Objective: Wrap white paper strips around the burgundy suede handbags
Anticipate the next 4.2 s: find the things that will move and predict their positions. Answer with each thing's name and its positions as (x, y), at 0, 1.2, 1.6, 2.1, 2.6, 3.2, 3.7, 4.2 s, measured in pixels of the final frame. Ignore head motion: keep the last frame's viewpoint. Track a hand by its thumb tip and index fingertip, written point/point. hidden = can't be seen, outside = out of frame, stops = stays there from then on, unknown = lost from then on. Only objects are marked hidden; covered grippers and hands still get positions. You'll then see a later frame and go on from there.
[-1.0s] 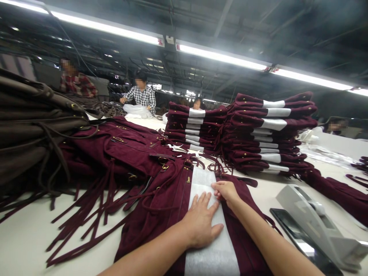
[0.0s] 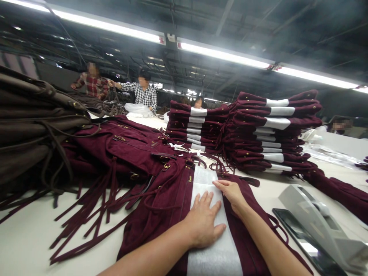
white paper strip: (210, 222) (209, 221) (209, 210) (210, 207) (210, 208) (211, 207) (212, 207) (211, 224)
left hand: (227, 228)/(221, 203) (225, 226)/(221, 202) (220, 221)/(219, 202) (221, 221)/(219, 202) (219, 220)/(219, 203) (220, 220)/(220, 203) (220, 220)/(219, 203) (226, 228)/(221, 206)
right hand: (214, 182)/(214, 182) (217, 178)/(221, 170) (307, 185)/(303, 182) (352, 222)/(349, 230) (349, 222)/(351, 230) outside outside (282, 210)/(276, 209)

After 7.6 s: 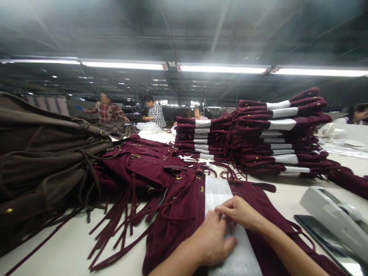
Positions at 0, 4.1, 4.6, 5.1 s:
burgundy suede handbag: (221, 228) (225, 236) (226, 234) (227, 232)
white paper strip: (227, 228) (226, 230) (226, 230) (228, 220)
right hand: (215, 206)/(221, 220) (167, 215)/(164, 212) unknown

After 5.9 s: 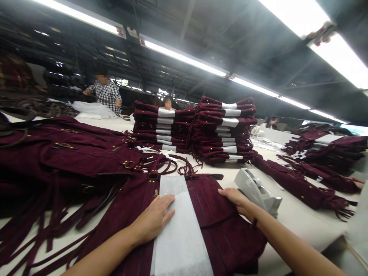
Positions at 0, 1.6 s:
right hand: (217, 190)/(220, 196) (234, 225)/(238, 227)

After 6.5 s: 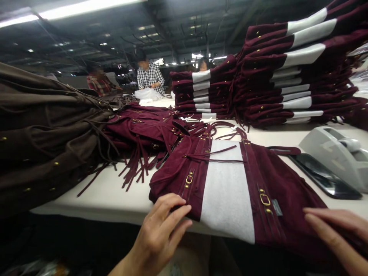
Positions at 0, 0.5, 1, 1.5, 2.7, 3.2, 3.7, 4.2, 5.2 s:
white paper strip: (227, 188) (227, 188) (227, 188) (227, 188) (220, 168) (219, 164) (222, 168) stops
left hand: (185, 221)/(192, 212) (208, 230)/(200, 223) (201, 215)/(194, 223) unknown

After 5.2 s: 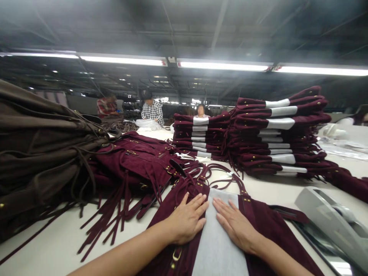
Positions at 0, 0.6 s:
right hand: (215, 218)/(210, 203) outside

